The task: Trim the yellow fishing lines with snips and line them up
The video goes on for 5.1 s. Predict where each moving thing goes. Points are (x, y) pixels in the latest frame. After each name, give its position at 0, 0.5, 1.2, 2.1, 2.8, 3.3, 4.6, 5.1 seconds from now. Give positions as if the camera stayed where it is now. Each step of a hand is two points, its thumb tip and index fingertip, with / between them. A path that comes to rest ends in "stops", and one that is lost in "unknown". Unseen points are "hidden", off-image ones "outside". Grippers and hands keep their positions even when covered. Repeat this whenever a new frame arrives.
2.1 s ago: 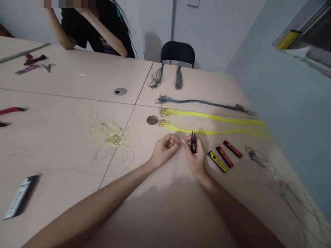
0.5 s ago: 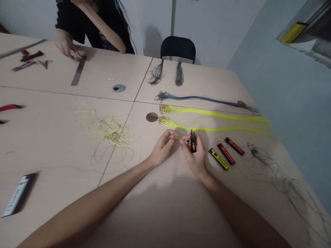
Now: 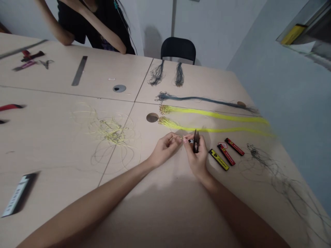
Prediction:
black thread snips: (196, 141) (195, 142) (183, 144) (184, 144) (196, 140) (196, 140) (195, 141) (186, 144)
right hand: (185, 139)/(186, 140) (185, 139)/(186, 142) (185, 138)/(177, 138) (186, 137)/(182, 148) (184, 140)/(188, 136) (184, 139)/(187, 136) (184, 139)/(187, 138) (189, 136)/(183, 145)

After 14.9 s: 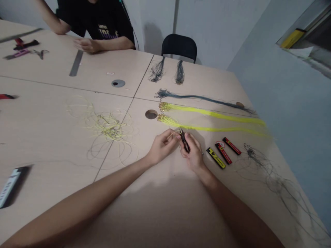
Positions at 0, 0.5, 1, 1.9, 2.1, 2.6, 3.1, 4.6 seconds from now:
black thread snips: (185, 141) (184, 141) (184, 141) (184, 141) (185, 142) (184, 142) (185, 141) (190, 137)

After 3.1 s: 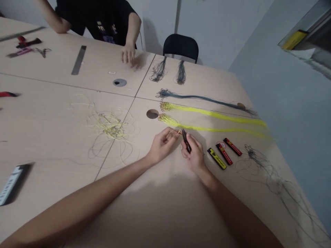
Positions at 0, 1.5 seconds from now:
black thread snips: (186, 141) (192, 137)
yellow fishing line: (179, 132) (181, 139)
left hand: (180, 134)/(176, 139) (182, 142)/(177, 146)

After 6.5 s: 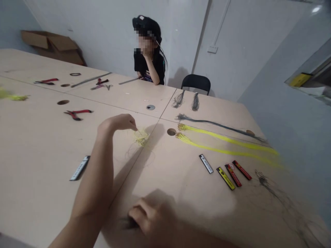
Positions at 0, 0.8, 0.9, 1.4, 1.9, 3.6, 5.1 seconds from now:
black thread snips: (129, 223) (142, 209) (142, 209) (142, 209) (146, 203) (210, 130) (204, 132)
yellow fishing line: hidden hidden hidden (148, 135) (151, 130) (182, 144) (193, 133)
left hand: (130, 136)/(136, 125) (148, 137)/(146, 134) (148, 137)/(146, 134) (146, 136)/(146, 134) (155, 122)/(152, 124) unknown
right hand: (129, 229)/(128, 218) (143, 211)/(142, 204) (144, 212)/(142, 203) (144, 215)/(142, 205) (148, 211)/(143, 204) (196, 132)/(199, 136) (194, 135)/(197, 137)

